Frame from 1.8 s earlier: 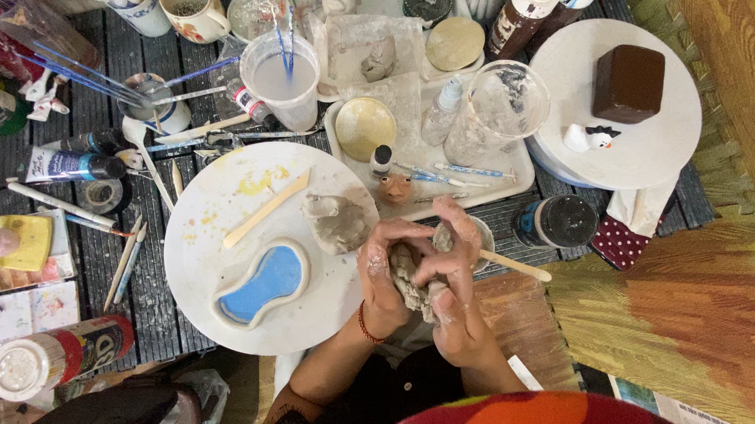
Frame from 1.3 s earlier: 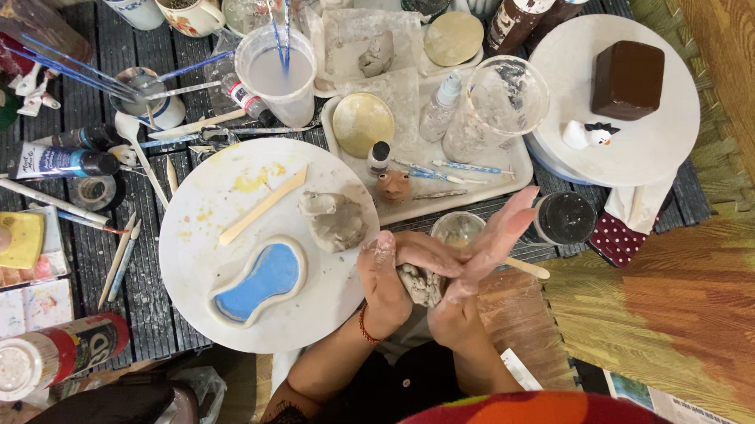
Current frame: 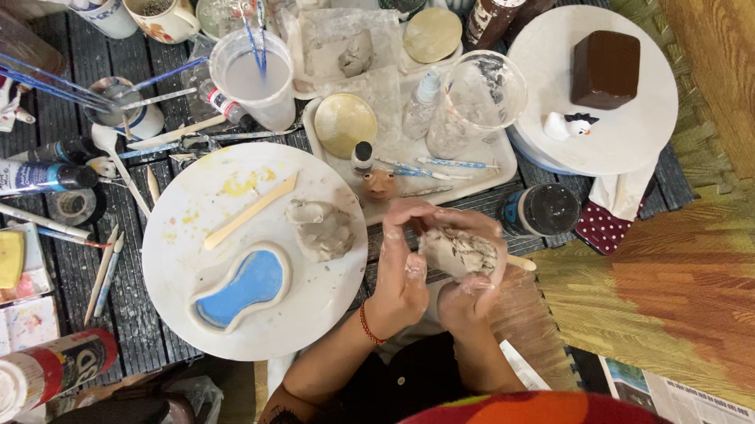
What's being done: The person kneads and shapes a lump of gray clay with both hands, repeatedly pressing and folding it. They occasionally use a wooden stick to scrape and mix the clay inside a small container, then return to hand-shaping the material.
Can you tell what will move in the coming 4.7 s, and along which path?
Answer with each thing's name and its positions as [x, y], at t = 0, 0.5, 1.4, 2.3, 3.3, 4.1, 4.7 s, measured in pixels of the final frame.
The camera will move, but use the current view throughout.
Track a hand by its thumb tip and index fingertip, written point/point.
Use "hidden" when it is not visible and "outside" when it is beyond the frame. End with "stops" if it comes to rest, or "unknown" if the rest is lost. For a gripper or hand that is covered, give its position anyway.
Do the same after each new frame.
lump of gray clay: [458, 253] [443, 250] [451, 253] [465, 254] [449, 275] [455, 318] [414, 278]
left hand: [417, 249]/[425, 207] [409, 231]/[421, 225] [447, 261]/[437, 241] [411, 235]/[432, 231] [432, 284]/[456, 210] [441, 318]/[457, 303] [369, 236]/[421, 254]
right hand: [474, 281]/[461, 230] [432, 276]/[454, 234] [453, 273]/[469, 235] [471, 271]/[485, 243] [445, 308]/[463, 259] [446, 319]/[455, 280] [421, 256]/[438, 257]

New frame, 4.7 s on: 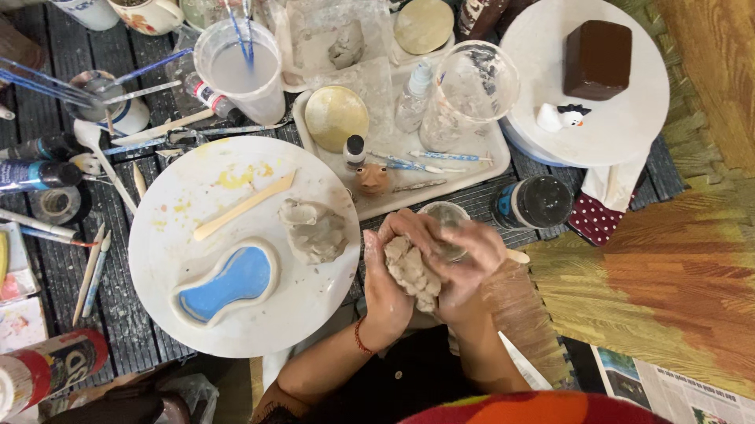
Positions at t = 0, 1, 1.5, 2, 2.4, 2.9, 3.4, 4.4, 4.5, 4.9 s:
lump of gray clay: [412, 272] [433, 266] [423, 279] [416, 284] [410, 274] [386, 298] [371, 280] [518, 225] [515, 232] [500, 269]
left hand: [366, 231]/[419, 249] [414, 234]/[411, 240] [452, 307]/[430, 270] [433, 321]/[430, 255] [390, 301]/[429, 216] [412, 285]/[411, 269] [348, 254]/[376, 281] [321, 209]/[390, 152] [324, 211]/[393, 154] [331, 214]/[394, 153]
right hand: [419, 251]/[436, 251] [443, 287]/[470, 254] [429, 305]/[434, 199] [421, 306]/[434, 214] [395, 302]/[429, 234] [406, 302]/[397, 271] [470, 277]/[431, 245] [513, 233]/[539, 206] [507, 242]/[531, 205] [526, 258]/[498, 280]

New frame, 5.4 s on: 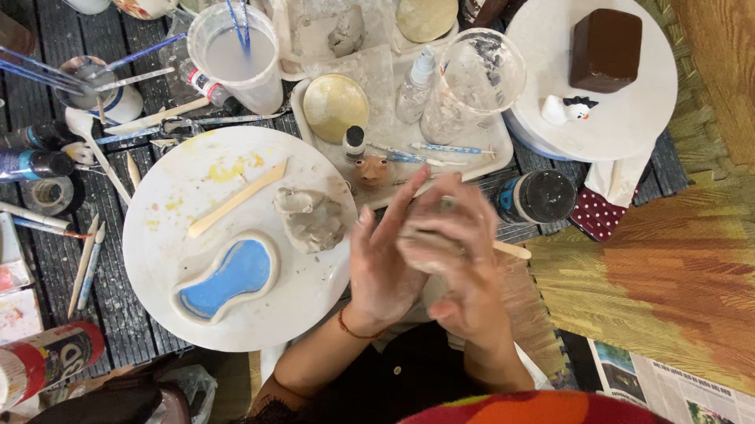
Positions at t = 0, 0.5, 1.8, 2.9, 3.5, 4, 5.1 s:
lump of gray clay: [428, 249] [381, 264] [420, 255] [420, 256] [421, 221] [430, 259] [428, 263]
left hand: [362, 206]/[427, 172] [362, 207]/[373, 259] [439, 278]/[433, 231] [331, 220]/[376, 217] [397, 244]/[425, 183] [411, 291]/[447, 187] [399, 232]/[407, 247]
right hand: [444, 314]/[410, 249] [470, 331]/[431, 268] [453, 235]/[439, 219] [455, 248]/[458, 233] [429, 274]/[440, 194] [407, 290]/[456, 206] [432, 256]/[431, 245]

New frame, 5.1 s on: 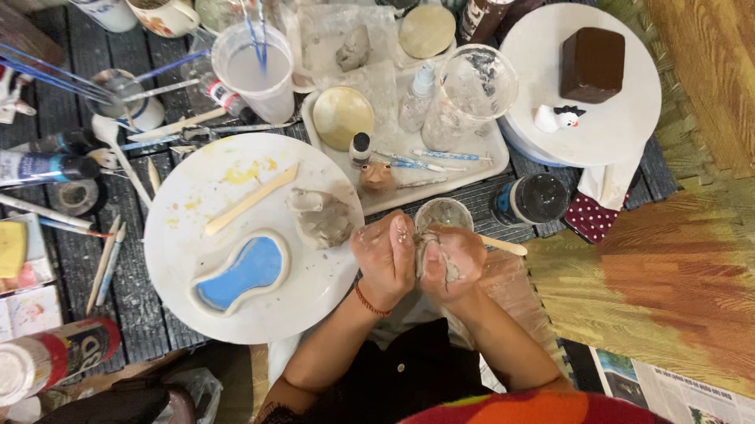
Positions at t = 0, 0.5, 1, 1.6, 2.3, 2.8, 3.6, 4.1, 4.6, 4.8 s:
lump of gray clay: [429, 253] [430, 276] [409, 290] [376, 314] [352, 345] [316, 362] [342, 338] [371, 298] [390, 274] [396, 273]
left hand: [402, 222]/[409, 238] [436, 276]/[432, 249] [373, 262]/[382, 268] [293, 314]/[346, 328] [312, 272]/[341, 245] [267, 318]/[295, 310] [276, 331]/[334, 320] [326, 294]/[358, 274] [380, 292]/[375, 258] [377, 271]/[366, 232]
right hand: [433, 247]/[432, 238] [434, 283]/[463, 231] [402, 271]/[401, 264] [418, 264]/[384, 260] [371, 384]/[387, 331] [335, 406]/[302, 328] [335, 351]/[360, 293] [378, 272]/[392, 258] [408, 260]/[436, 252] [423, 307]/[440, 281]

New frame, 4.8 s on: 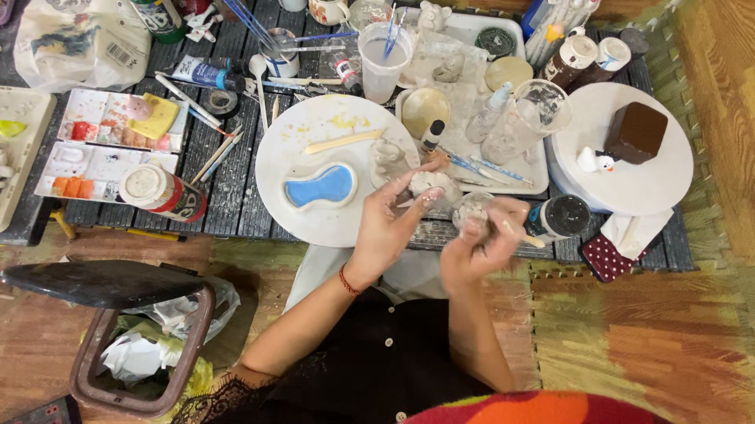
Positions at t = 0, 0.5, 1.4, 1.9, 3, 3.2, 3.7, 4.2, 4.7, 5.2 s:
lump of gray clay: [452, 200] [455, 203] [449, 225] [452, 226] [467, 216] [463, 221] [407, 235] [399, 233] [443, 210] [454, 219]
left hand: [436, 196]/[437, 167] [425, 202]/[449, 181] [442, 198]/[442, 202] [441, 186]/[442, 205] [399, 165]/[420, 197] [385, 164]/[408, 203] [395, 179]/[438, 201] [388, 177]/[394, 224] [405, 209]/[423, 176] [455, 226]/[464, 192]
right hand: [467, 225]/[486, 215] [455, 215]/[459, 195] [451, 213]/[454, 212] [453, 202]/[454, 215] [522, 213]/[483, 208] [508, 212]/[470, 214] [447, 203]/[488, 165] [456, 252]/[471, 224] [456, 218]/[464, 192] [475, 221]/[479, 217]

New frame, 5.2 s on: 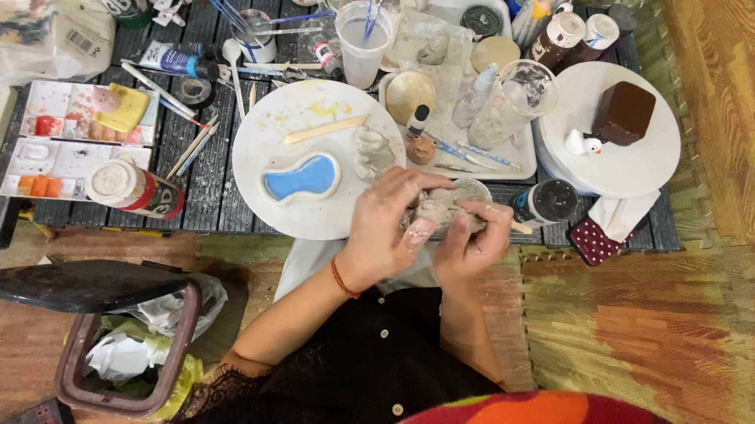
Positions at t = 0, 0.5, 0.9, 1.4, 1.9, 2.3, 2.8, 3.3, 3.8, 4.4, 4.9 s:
lump of gray clay: [439, 211] [422, 218] [447, 203] [437, 191] [415, 215] [446, 213] [435, 242] [433, 212] [421, 201] [439, 216] [439, 208]
left hand: [438, 220]/[447, 183] [398, 167]/[408, 193] [360, 158]/[400, 184] [382, 190]/[402, 170] [359, 185]/[421, 155] [417, 198]/[422, 147] [404, 224]/[417, 219] [399, 168]/[405, 192] [393, 164]/[403, 177] [408, 172]/[410, 199] [408, 164]/[406, 192]
right hand: [461, 212]/[466, 207] [451, 197]/[442, 205] [500, 188]/[471, 186] [438, 208]/[470, 195] [395, 256]/[428, 192] [413, 236]/[456, 193] [415, 246]/[453, 214] [437, 218]/[465, 197] [401, 227]/[441, 182] [454, 204]/[447, 204] [460, 190]/[452, 194]

